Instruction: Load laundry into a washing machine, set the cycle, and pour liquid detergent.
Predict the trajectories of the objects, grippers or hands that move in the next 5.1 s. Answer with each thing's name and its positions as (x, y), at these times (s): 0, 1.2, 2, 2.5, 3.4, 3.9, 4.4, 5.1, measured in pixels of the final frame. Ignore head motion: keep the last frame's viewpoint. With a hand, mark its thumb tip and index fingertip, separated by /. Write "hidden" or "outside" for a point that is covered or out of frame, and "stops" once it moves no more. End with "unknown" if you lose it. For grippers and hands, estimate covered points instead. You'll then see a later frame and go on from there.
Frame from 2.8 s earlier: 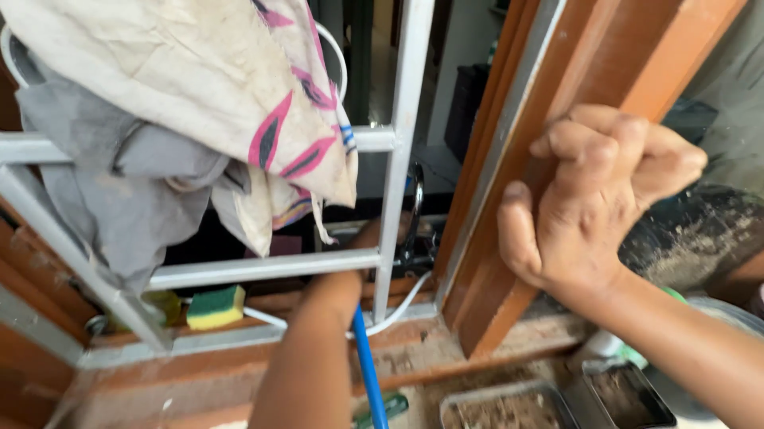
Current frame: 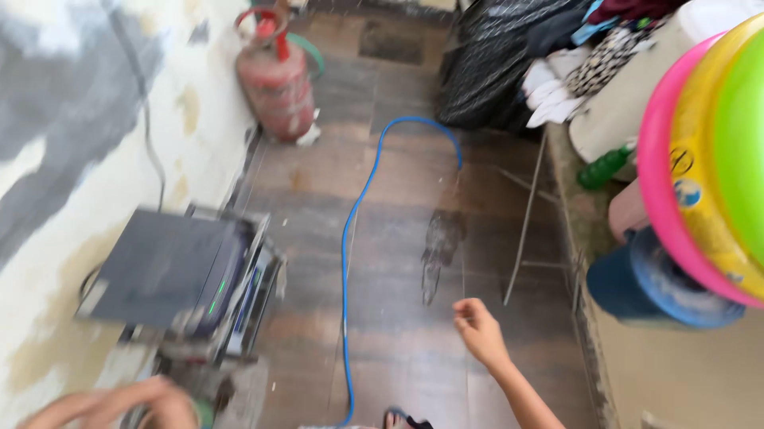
blue water hose: (352, 217) (352, 217) (352, 217) (409, 154) (411, 7) outside outside outside
left hand: (183, 361)/(178, 361) (403, 16)/(405, 11) (408, 48)/(410, 49) (404, 66)/(406, 67) (409, 5)/(410, 14) outside outside outside
right hand: (452, 320)/(450, 307) (423, 65)/(421, 72) (411, 116)/(410, 117) (412, 140)/(410, 140) (400, 17)/(400, 17) outside outside outside

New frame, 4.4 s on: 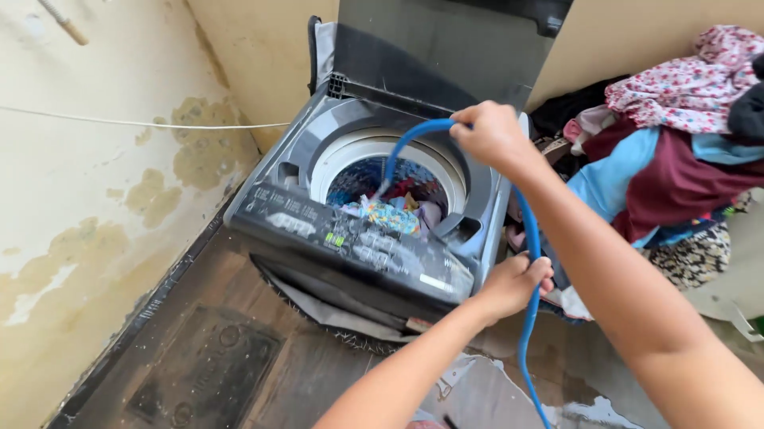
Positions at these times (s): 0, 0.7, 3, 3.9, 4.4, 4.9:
blue water hose: (521, 197) (430, 168) (456, 182) (507, 191) stops
dark glass washing machine lid: (442, 50) (442, 50) (415, 41) (388, 142) (393, 146) (403, 143)
left hand: (546, 262)/(547, 275) (415, 161)/(424, 178) (415, 192)/(412, 191) (365, 183)/(373, 176) (405, 162)/(410, 130) (400, 155)/(403, 131)
right hand: (454, 132)/(454, 121) (445, 187)/(448, 177) (441, 42)/(456, 50) (372, 190)/(382, 185) (495, 143)/(500, 135) (508, 141)/(512, 128)

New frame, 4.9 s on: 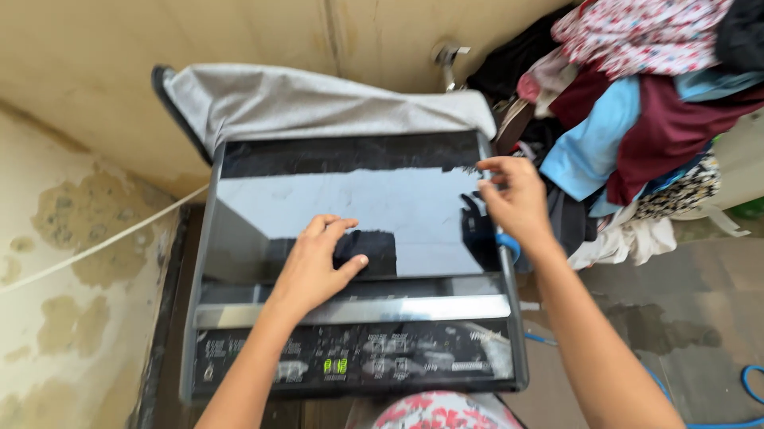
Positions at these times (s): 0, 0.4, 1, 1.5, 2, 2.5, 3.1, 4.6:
left hand: (359, 262)/(349, 224) (294, 309)/(296, 294) (268, 334)/(272, 325) (231, 360)/(170, 347) (240, 354)/(182, 335) (238, 356)/(188, 340) (235, 361)/(193, 342) (233, 360)/(195, 345)
right hand: (483, 185)/(483, 166) (482, 252)/(480, 239) (408, 321)/(407, 311) (440, 344)/(449, 344) (446, 336)/(448, 345) (427, 329)/(431, 339) (418, 332)/(424, 343) (417, 333)/(423, 345)

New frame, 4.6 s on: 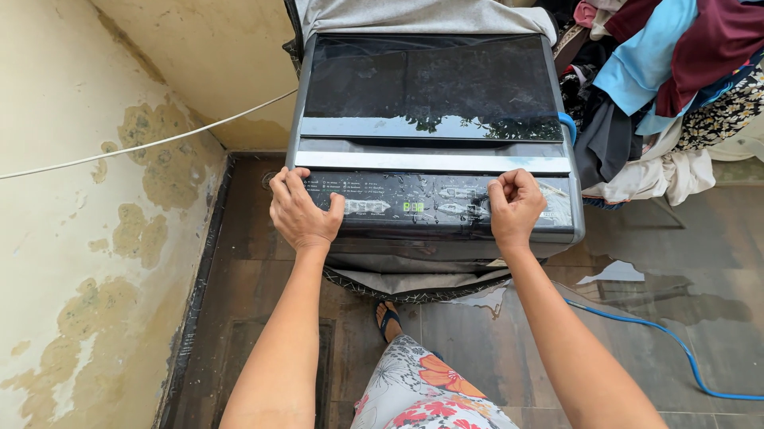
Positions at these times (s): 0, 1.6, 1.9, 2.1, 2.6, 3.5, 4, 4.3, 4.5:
dark glass washing machine lid: (430, 100) (430, 100) (430, 100) (430, 100) (430, 100) (428, 99) (416, 93) stops
left hand: (332, 194)/(304, 174) (334, 197)/(304, 170) (336, 195)/(305, 172) (337, 194)/(306, 172) (340, 190)/(306, 172) (339, 193)/(302, 171) (415, 207)/(407, 176) (408, 184)/(403, 175) (410, 198)/(405, 195)
right hand: (494, 181)/(499, 191) (493, 178)/(499, 187) (493, 178)/(499, 187) (493, 179)/(498, 188) (492, 179)/(498, 189) (471, 177)/(480, 164) (462, 149)/(463, 140) stops

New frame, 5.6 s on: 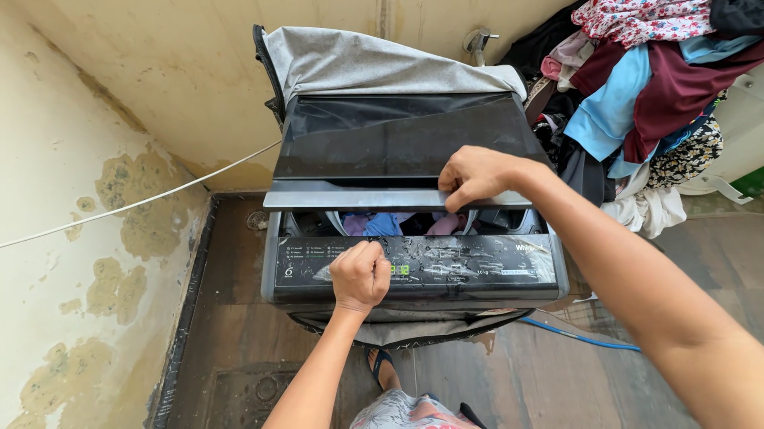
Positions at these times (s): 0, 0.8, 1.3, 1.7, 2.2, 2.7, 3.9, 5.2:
blue water hose: (579, 337) (579, 337) (579, 337) (579, 337) (485, 170) (426, 80) (454, 181) (425, 219)
dark glass washing machine lid: (406, 148) hidden hidden hidden (413, 55) stops
left hand: (383, 255)/(377, 262) (328, 181)/(330, 188) (349, 276)/(349, 208) (338, 275)/(343, 216) (333, 280)/(330, 213) (334, 274)/(327, 204) (354, 250)/(326, 201) (364, 177)/(361, 189)

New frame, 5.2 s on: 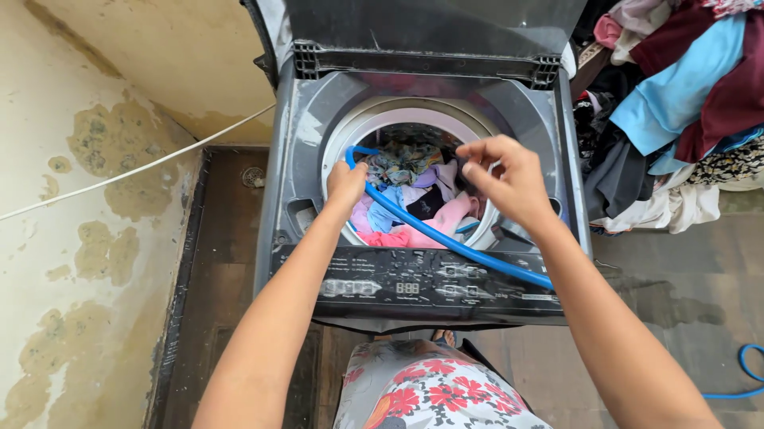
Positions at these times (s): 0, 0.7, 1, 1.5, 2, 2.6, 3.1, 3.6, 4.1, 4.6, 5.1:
blue water hose: (436, 236) (425, 238) (424, 235) (403, 212) (405, 213) (376, 178) (383, 206) (393, 214) (403, 227) (429, 226) (428, 233)
bunch of pink and teal polka-dot clothes: (444, 223) (444, 223) (444, 223) (444, 223) (444, 223) (444, 223) (444, 223) (444, 223) (418, 220) (422, 153) (383, 156)
pale lavender garment: (439, 180) (439, 180) (416, 180) (435, 172) stops
left hand: (364, 165)/(361, 178) (361, 175)/(351, 181) (359, 175)/(347, 178) (359, 169)/(345, 170) (356, 168)/(345, 167) (367, 154)/(349, 156) (367, 177)/(358, 182) (365, 182)/(354, 186) (371, 198)/(356, 200) (368, 193)/(354, 195) (376, 197)/(360, 196)
right hand: (469, 171)/(463, 155) (449, 208)/(446, 199) (415, 187)/(412, 179) (403, 211)/(387, 188) (393, 192)/(384, 173) (367, 190)/(376, 179) (363, 228)/(352, 212) (393, 193)/(392, 196) (426, 242)/(434, 203) (421, 185)/(409, 173) (424, 193)/(421, 192)

